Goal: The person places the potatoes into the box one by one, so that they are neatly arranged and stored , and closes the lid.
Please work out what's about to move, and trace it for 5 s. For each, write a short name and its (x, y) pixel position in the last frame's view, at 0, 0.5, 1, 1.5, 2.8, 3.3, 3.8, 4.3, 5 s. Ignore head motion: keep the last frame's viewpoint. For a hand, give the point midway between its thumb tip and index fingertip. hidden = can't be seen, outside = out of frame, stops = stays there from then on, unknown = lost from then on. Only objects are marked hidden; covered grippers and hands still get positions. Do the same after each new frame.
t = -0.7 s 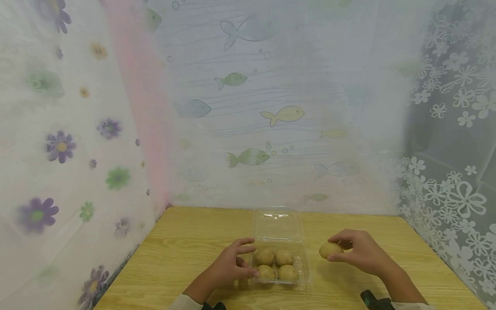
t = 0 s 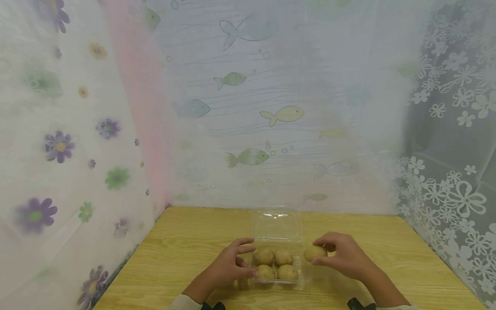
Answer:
small yellow potato: (315, 254) (302, 255) (285, 254) (281, 259) stops
left hand: (255, 256) (255, 257) (255, 258) (255, 257) (256, 257) (256, 257) (256, 257) (255, 255) (250, 235)
right hand: (309, 253) (296, 255) (280, 253) (276, 258) (271, 259) (271, 258) (275, 254) (291, 235) (298, 226)

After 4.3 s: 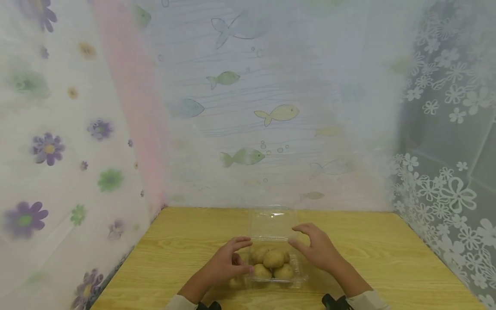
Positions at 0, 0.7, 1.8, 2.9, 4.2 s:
left hand: (251, 254) (246, 235) (245, 218) (244, 222) (245, 243)
right hand: (287, 234) (294, 224) (298, 221) (303, 222) (305, 247)

